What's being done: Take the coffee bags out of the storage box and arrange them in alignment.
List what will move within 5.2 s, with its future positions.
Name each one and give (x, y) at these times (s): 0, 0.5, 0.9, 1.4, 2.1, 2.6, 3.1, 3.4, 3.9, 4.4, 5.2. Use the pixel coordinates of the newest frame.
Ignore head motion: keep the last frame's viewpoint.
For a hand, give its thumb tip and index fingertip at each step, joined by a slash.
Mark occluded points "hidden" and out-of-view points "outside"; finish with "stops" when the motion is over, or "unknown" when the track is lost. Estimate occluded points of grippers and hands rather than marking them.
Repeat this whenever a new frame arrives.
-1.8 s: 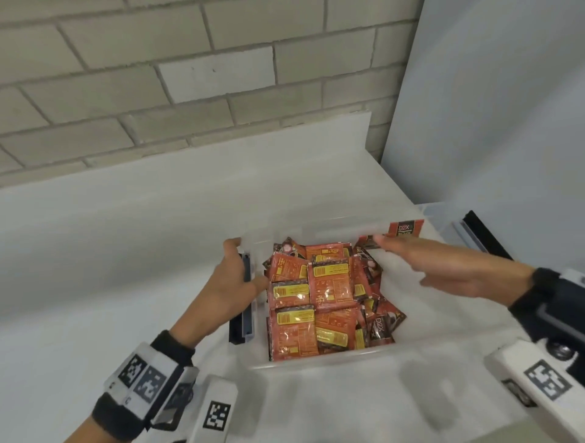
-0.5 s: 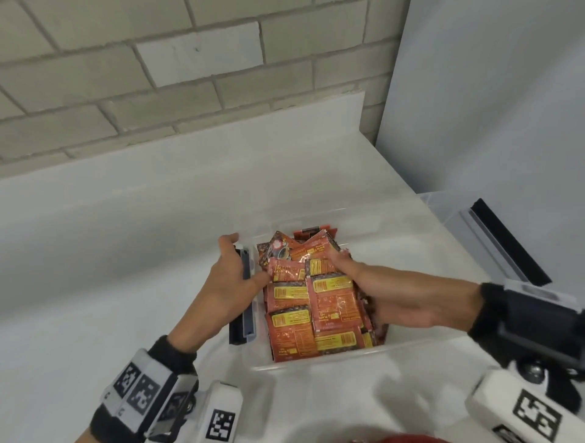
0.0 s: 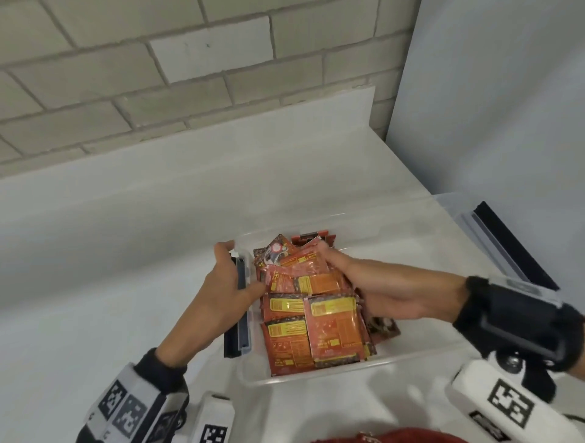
pile of red coffee bags: (311, 306) (298, 313) (291, 311) (293, 310) (324, 273) stops
stack of red coffee bags: hidden hidden hidden (307, 330) (338, 185) (352, 168) (345, 168) (346, 168) (340, 169) (331, 170) (330, 170)
left hand: (270, 275)/(243, 246) (258, 283)/(231, 252) (249, 272)/(226, 229) (271, 327)/(273, 298) (317, 175)/(322, 177) (349, 162)/(369, 159) (340, 162)/(361, 161) (349, 173)/(357, 163) (340, 171)/(338, 158) (339, 173)/(335, 157) (325, 162)/(325, 149)
right hand: (310, 246)/(291, 275) (321, 273)/(300, 315) (327, 326)/(311, 251) (316, 343)/(318, 311) (361, 181)/(355, 151) (366, 157)/(373, 135) (365, 154)/(364, 139) (367, 145)/(358, 137) (380, 151)/(376, 138) (349, 166)/(351, 144) (357, 169)/(361, 147)

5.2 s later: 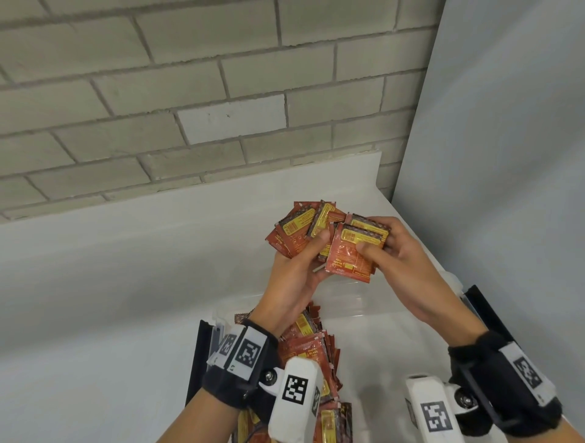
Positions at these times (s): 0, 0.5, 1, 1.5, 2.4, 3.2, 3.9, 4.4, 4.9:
stack of red coffee bags: (331, 239) (337, 228) (334, 238) (344, 243) (347, 247) (354, 246) (378, 242) (445, 282) (443, 310)
left hand: (327, 233)/(327, 218) (344, 246)/(340, 219) (335, 240)/(333, 221) (310, 229)/(330, 226) (320, 228)/(329, 224) (328, 230)/(338, 226) (396, 243)/(353, 202) (441, 324)/(497, 231) (471, 371)/(473, 257)
right hand: (358, 241)/(362, 219) (375, 222)/(372, 218) (356, 240)/(359, 212) (359, 238)/(356, 224) (355, 237)/(352, 224) (359, 231)/(347, 223) (376, 224)/(355, 217) (415, 273)/(401, 247) (453, 292)/(383, 275)

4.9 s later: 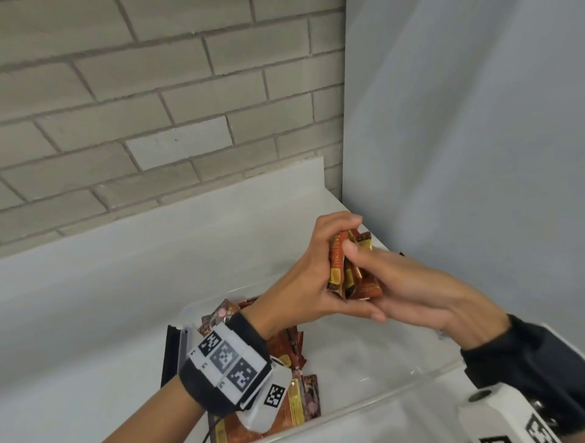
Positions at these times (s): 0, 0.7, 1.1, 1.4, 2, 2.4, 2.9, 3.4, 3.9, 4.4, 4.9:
stack of red coffee bags: (353, 265) (371, 273) (379, 282) (376, 281) (386, 285) (398, 290) (399, 295) (409, 286) (416, 265) (444, 257) (442, 259)
red coffee bag: hidden hidden hidden hidden hidden (377, 271) (373, 259) (378, 286) (372, 268) (358, 275) (356, 290)
left hand: (383, 309)/(366, 220) (393, 304)/(397, 249) (403, 314)/(399, 257) (396, 316)/(388, 260) (398, 321)/(401, 238) (386, 283)/(374, 223) (357, 262)/(359, 244) (360, 261)/(372, 259) (362, 270)/(354, 255) (347, 270)/(360, 269) (344, 283)/(363, 283)
right hand: (343, 243)/(313, 250) (344, 284)/(337, 266) (362, 282)/(344, 278) (354, 294)/(339, 270) (368, 299)/(362, 289) (381, 293)/(360, 275) (415, 262)/(364, 272) (388, 275)/(374, 270) (383, 271)/(362, 252) (429, 241)/(426, 237) (433, 241)/(420, 238)

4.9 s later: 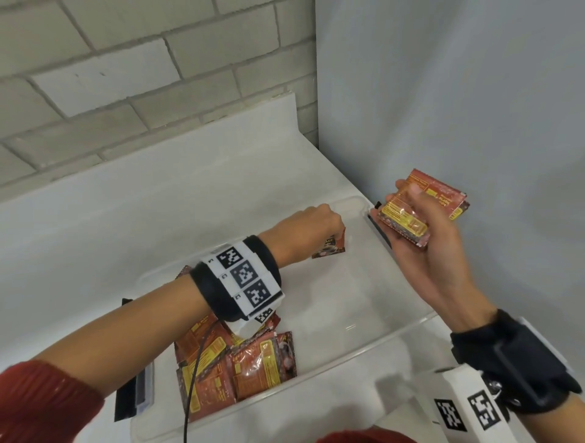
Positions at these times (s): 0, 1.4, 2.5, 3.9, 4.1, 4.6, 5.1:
stack of red coffee bags: (422, 206) (419, 207) (413, 209) (394, 229) (400, 227) (411, 213) (423, 209)
red coffee bag: (331, 244) (338, 233) (328, 237) (322, 238) (322, 238) (322, 238) hidden
red coffee bag: hidden hidden hidden (364, 225) (357, 229) (352, 215) (327, 238)
left hand: (318, 237)/(338, 236) (326, 231)/(338, 229) (307, 226)/(340, 218) (349, 210)/(362, 203) (345, 203)/(362, 206) (338, 207)/(347, 194) (315, 226)/(339, 236)
right hand: (413, 187)/(400, 184) (413, 189)/(400, 183) (405, 195)/(395, 188) (385, 207)/(358, 209) (376, 215)/(357, 205) (381, 204)/(375, 189) (408, 189)/(398, 183)

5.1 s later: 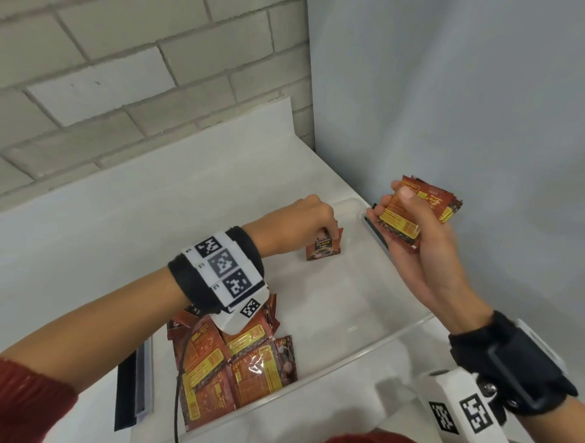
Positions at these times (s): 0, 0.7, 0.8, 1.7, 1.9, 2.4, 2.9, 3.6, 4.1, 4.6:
stack of red coffee bags: (419, 211) (415, 212) (416, 212) (401, 220) (399, 222) (392, 236) (395, 227) (411, 218) stops
red coffee bag: hidden hidden hidden (371, 217) (366, 215) (351, 234) (354, 228) (328, 243) (330, 244) (333, 244)
left hand: (313, 230)/(337, 239) (313, 229)/(325, 229) (313, 228)/(326, 227) (357, 211)/(362, 194) (351, 212)/(359, 189) (340, 213)/(351, 212) (337, 218)/(346, 203) (316, 236)/(339, 240) (319, 231)/(333, 237) (323, 230)/(333, 230)
right hand: (402, 191)/(393, 186) (404, 192)/(389, 185) (404, 191)/(390, 184) (374, 207)/(359, 192) (374, 204)/(353, 191) (366, 222)/(349, 214) (364, 232)/(349, 207) (388, 202)/(383, 186) (389, 197)/(383, 186) (395, 192)/(381, 187)

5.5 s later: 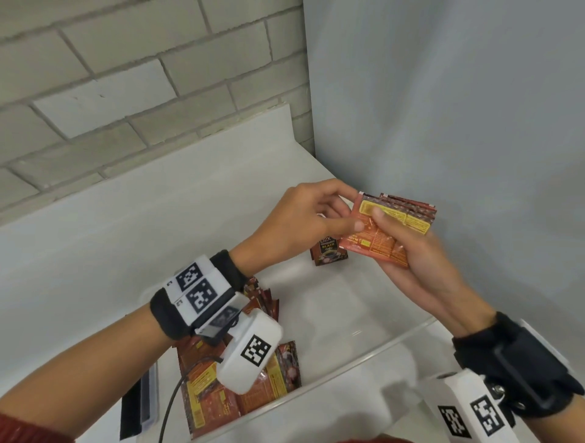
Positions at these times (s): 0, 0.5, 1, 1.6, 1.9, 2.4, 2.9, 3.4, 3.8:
stack of red coffee bags: (399, 227) (386, 233) (397, 229) (398, 227) (410, 221) (409, 222) (397, 227) (400, 224) (391, 231)
red coffee bag: (375, 227) (370, 211) (349, 229) (339, 230) (326, 237) (331, 246) (334, 248) (329, 247) (329, 247)
red coffee bag: hidden hidden hidden hidden hidden hidden hidden (380, 226) (367, 198)
left hand: (361, 225)/(361, 205) (349, 215)/(362, 200) (330, 217)/(331, 192) (318, 218)/(335, 203) (318, 232)/(341, 229) (318, 237)/(341, 242) (322, 240)/(344, 240) (354, 220)/(355, 215) (337, 215)/(348, 195)
right hand: (376, 208)/(357, 198) (411, 189)/(361, 207) (365, 228)/(353, 209) (366, 226)/(358, 202) (384, 206)/(381, 190) (385, 205)/(379, 190) (383, 217)/(370, 200) (372, 214)/(365, 200) (403, 193)/(359, 200)

